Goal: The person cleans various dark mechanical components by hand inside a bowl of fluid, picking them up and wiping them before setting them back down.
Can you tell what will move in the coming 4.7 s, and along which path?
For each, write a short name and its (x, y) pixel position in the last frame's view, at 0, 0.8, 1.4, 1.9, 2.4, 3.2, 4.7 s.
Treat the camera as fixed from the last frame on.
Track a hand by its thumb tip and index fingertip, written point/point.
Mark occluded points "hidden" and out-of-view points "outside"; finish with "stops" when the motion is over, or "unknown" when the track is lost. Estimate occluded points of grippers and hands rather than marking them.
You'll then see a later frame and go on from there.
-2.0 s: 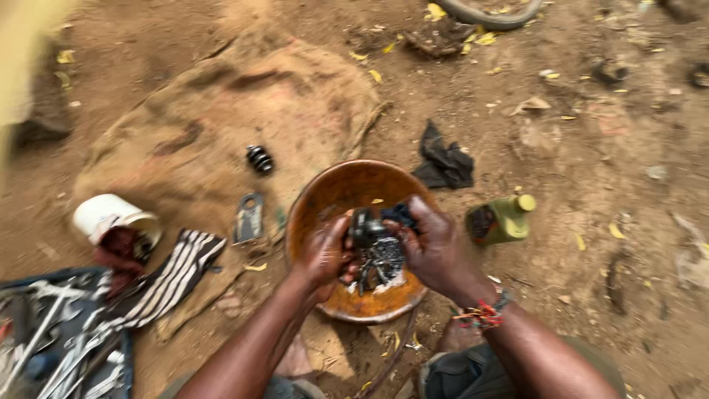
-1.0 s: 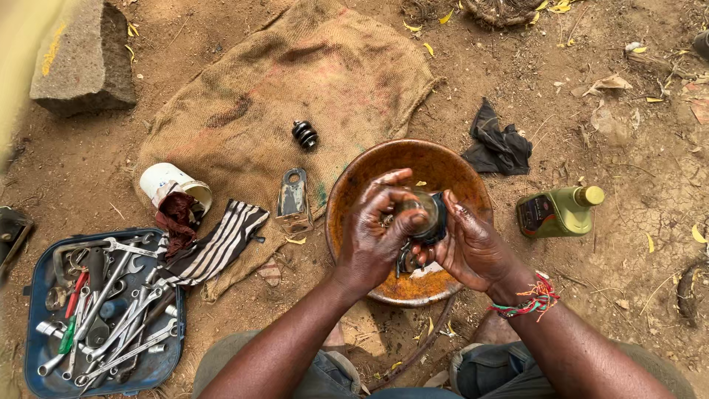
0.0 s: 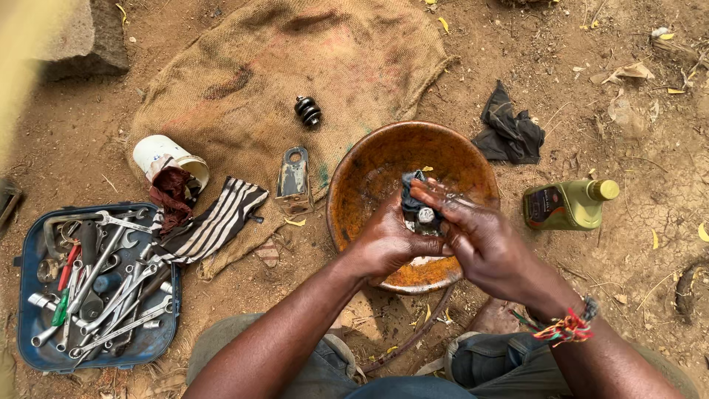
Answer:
small dark blue cleaning rag: (413, 191) (424, 184) (418, 212) (423, 196) (430, 212) (442, 200) (446, 213)
long metal bolt with round flange: (425, 217) (414, 217) (394, 204) (408, 206) (422, 194) (427, 187) (390, 170)
left hand: (452, 249)/(437, 191) (402, 180)/(411, 183) (371, 177)/(384, 177) (383, 168)/(403, 176) (411, 175)/(424, 181) (411, 176)/(425, 176) (372, 146)/(387, 153)
right hand: (444, 224)/(423, 185) (433, 217)/(430, 194) (394, 224)/(400, 223) (426, 224)/(423, 212) (422, 222)/(431, 207) (432, 213)/(440, 186) (441, 218)/(450, 218)

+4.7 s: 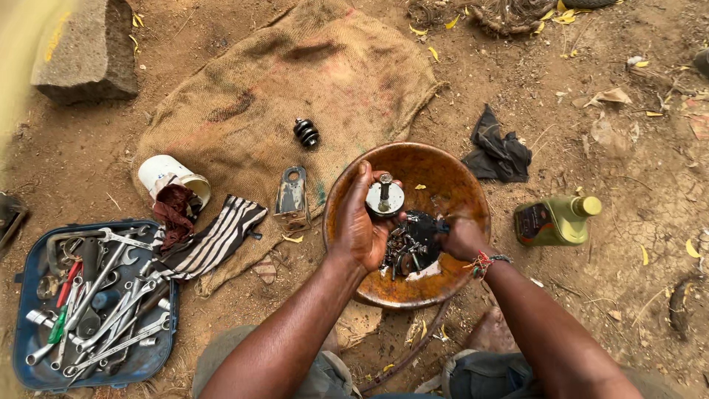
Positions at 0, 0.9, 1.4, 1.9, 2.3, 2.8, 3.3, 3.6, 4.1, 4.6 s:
small dark blue cleaning rag: (441, 231) (444, 209) (447, 167) (458, 216) (438, 221) (453, 216) (468, 210) (488, 211) (502, 208) (496, 206)
long metal bolt with round flange: (384, 193) (400, 186) (436, 205) (420, 184) (433, 194) (396, 165) (435, 198) (453, 224) (468, 230) (472, 225)
black round rubber bushing: (384, 203) (399, 195) (410, 193) (422, 191) (436, 200) (443, 217) (476, 181) (503, 181) (514, 177) (508, 174)
left hand: (366, 170)/(381, 176) (408, 191)/(403, 174) (435, 185)/(446, 194) (407, 166)/(421, 160) (436, 196)/(435, 178) (383, 148)/(384, 136) (442, 211)/(431, 199) (452, 235)/(441, 215) (454, 234)/(458, 253) (457, 231)/(459, 251)
right hand: (436, 235)/(445, 235) (450, 200)/(441, 195) (439, 159)/(431, 166) (437, 223)/(446, 214) (422, 232)/(432, 189) (424, 232)/(428, 204) (504, 168)/(471, 167) (533, 163)/(495, 171) (546, 155)/(502, 162) (540, 153)/(501, 164)

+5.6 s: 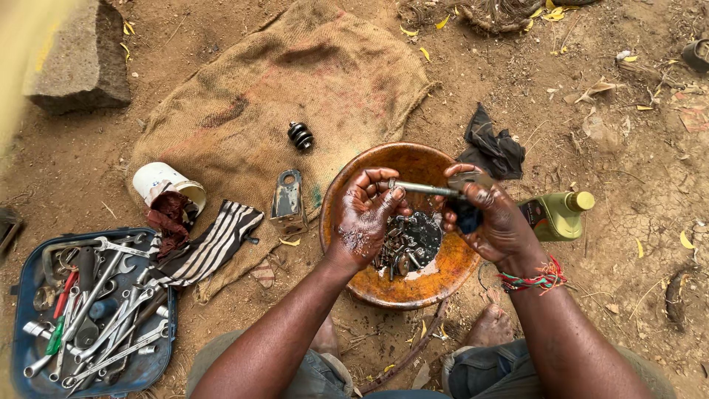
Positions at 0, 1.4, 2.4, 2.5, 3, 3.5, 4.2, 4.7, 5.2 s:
small dark blue cleaning rag: (465, 215) (451, 217) hidden hidden hidden hidden hidden (453, 233) (440, 228)
long metal bolt with round flange: (421, 187) (414, 208) (378, 198) (377, 197) (397, 221) (409, 238) (410, 236) (419, 235) (399, 204)
black round rubber bushing: (468, 185) (435, 210) (454, 205) (455, 208) (450, 213) (429, 222) (427, 214) (442, 215) (422, 210)
left hand: (399, 189)/(399, 174) (443, 235)/(422, 199) (363, 176)/(396, 169) (374, 181)/(393, 170) (421, 218)/(414, 207) (425, 211)/(417, 210) (416, 203)/(415, 202) (409, 198)/(416, 204) (400, 192)/(390, 173)
right hand: (472, 188)/(451, 173) (420, 231)/(429, 187) (437, 229)/(437, 188) (440, 234)/(435, 189) (441, 226)/(433, 191) (420, 235)/(414, 202) (430, 223)/(417, 197) (472, 186)/(432, 196) (446, 205)/(419, 192)

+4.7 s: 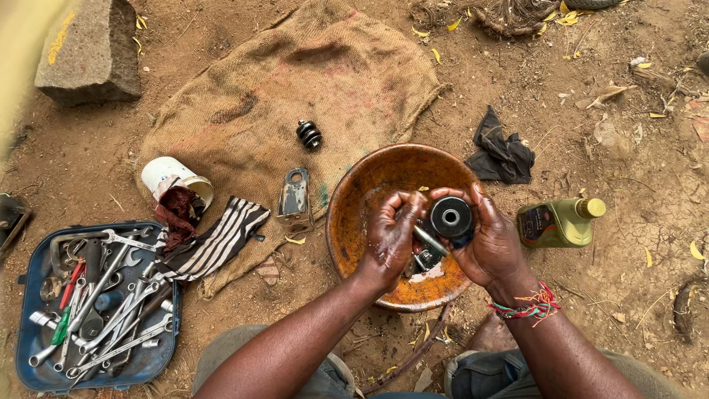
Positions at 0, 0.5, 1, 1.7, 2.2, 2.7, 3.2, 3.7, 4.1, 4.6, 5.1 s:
small dark blue cleaning rag: (462, 236) (448, 230) (455, 216) (447, 228) (446, 236) (443, 238) (439, 246) (447, 230) (455, 213) (418, 206) (442, 208)
long metal bolt with round flange: (427, 237) (407, 205) (424, 217) (413, 224) (420, 228) (423, 228) (398, 201) (387, 202) (403, 202) (422, 219) (430, 225)
black round rubber bushing: (451, 217) (431, 211) (415, 220) (405, 225) (404, 225) (406, 224) (380, 212) (372, 203) (388, 204) (415, 220) (420, 226)
left hand: (417, 199)/(424, 205) (409, 192)/(399, 173) (409, 200)/(422, 195) (402, 197)/(414, 207) (406, 197)/(415, 209) (413, 201)/(419, 211) (389, 198)/(381, 192) (379, 190)/(382, 182) (382, 185)/(396, 186) (405, 196)/(426, 216) (411, 201)/(429, 216)
right hand: (482, 188)/(441, 197) (455, 206)/(427, 193) (438, 223)/(437, 202) (424, 225)/(427, 222) (413, 243)/(430, 225) (415, 243)/(420, 218) (438, 257)/(438, 235) (424, 253)/(421, 244) (449, 204)/(449, 199) (406, 187)/(407, 189) (441, 179)/(435, 189)

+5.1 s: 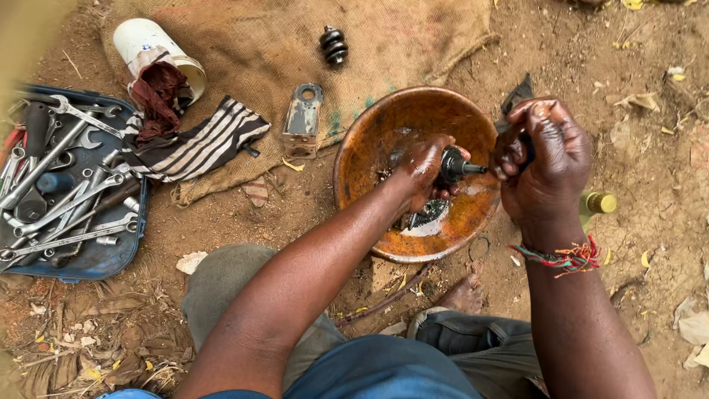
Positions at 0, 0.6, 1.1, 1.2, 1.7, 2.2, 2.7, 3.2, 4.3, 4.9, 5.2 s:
small dark blue cleaning rag: (524, 146) hidden hidden hidden (455, 167) (434, 190) (489, 162) (481, 137) (480, 156) (498, 161) (518, 146)
long metal bolt with round flange: (462, 167) (445, 148) (402, 139) hidden hidden hidden hidden hidden (436, 150) (453, 187) (459, 192)
black round rubber bushing: (450, 166) (426, 137) hidden hidden hidden hidden hidden hidden hidden hidden hidden
dark cupped metal washer: hidden hidden (401, 212) (410, 201) (410, 163) (433, 162) (464, 160) (457, 147) (465, 133) stops
left hand: (451, 136)/(461, 158) (452, 149)/(437, 141) (414, 150)/(413, 143) (408, 157)/(406, 154) (415, 171)/(397, 166) (431, 170)/(424, 164) (458, 175)/(448, 168) (460, 161)/(452, 153) (477, 150)/(464, 139) (469, 156)/(468, 155) (478, 159)/(469, 160)
right hand: (539, 112)/(521, 123) (384, 216)/(406, 211) (408, 213)/(410, 207) (417, 204)/(414, 199) (440, 166)/(437, 159) (433, 197)/(429, 184) (484, 171)/(483, 162) (490, 156)/(490, 143) (472, 151)/(480, 143) (488, 155)/(487, 145) (520, 139)/(511, 134)

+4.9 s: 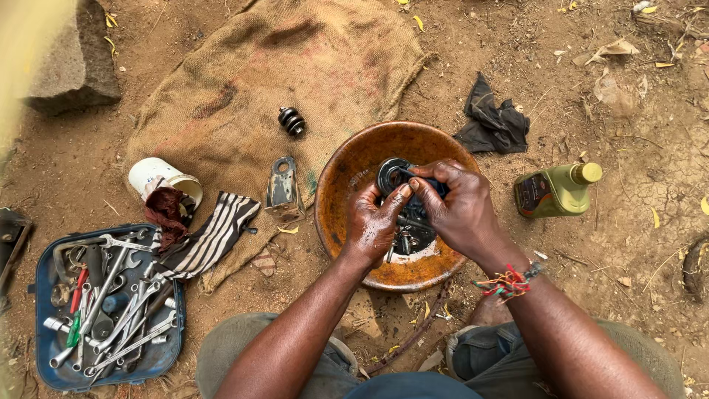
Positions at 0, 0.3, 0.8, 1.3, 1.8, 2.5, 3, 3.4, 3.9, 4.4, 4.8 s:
small dark blue cleaning rag: (427, 187) (450, 167) (442, 182) (441, 165) (424, 191) (436, 182) (432, 187) (451, 171) (451, 173) (453, 175) (461, 184)
long metal bolt with round flange: (404, 219) (409, 222) (406, 230) (402, 240) (410, 239) (410, 238) (413, 244) stops
dark cupped metal washer: (394, 177) (401, 174) (412, 182) (411, 187) (413, 188) (415, 190) (423, 192) (428, 194) (424, 194) (420, 192) (423, 188)
left hand: (407, 189)/(410, 187) (412, 190)/(413, 191) (429, 204)/(408, 162) (402, 189)/(419, 189) (424, 207)/(428, 184) (428, 212)/(420, 161) (430, 215)/(424, 168) (434, 222)/(431, 179) (433, 219)/(432, 181) (428, 214)/(430, 180) (411, 187)/(425, 199)
right hand: (413, 186)/(414, 177) (448, 161)/(442, 157) (427, 180)/(422, 170) (431, 176)/(427, 161) (423, 195)/(418, 177) (424, 189)/(419, 179) (426, 193)/(417, 186) (436, 166)/(429, 163) (433, 172)/(426, 170) (429, 176)/(428, 171) (436, 195)/(422, 166)

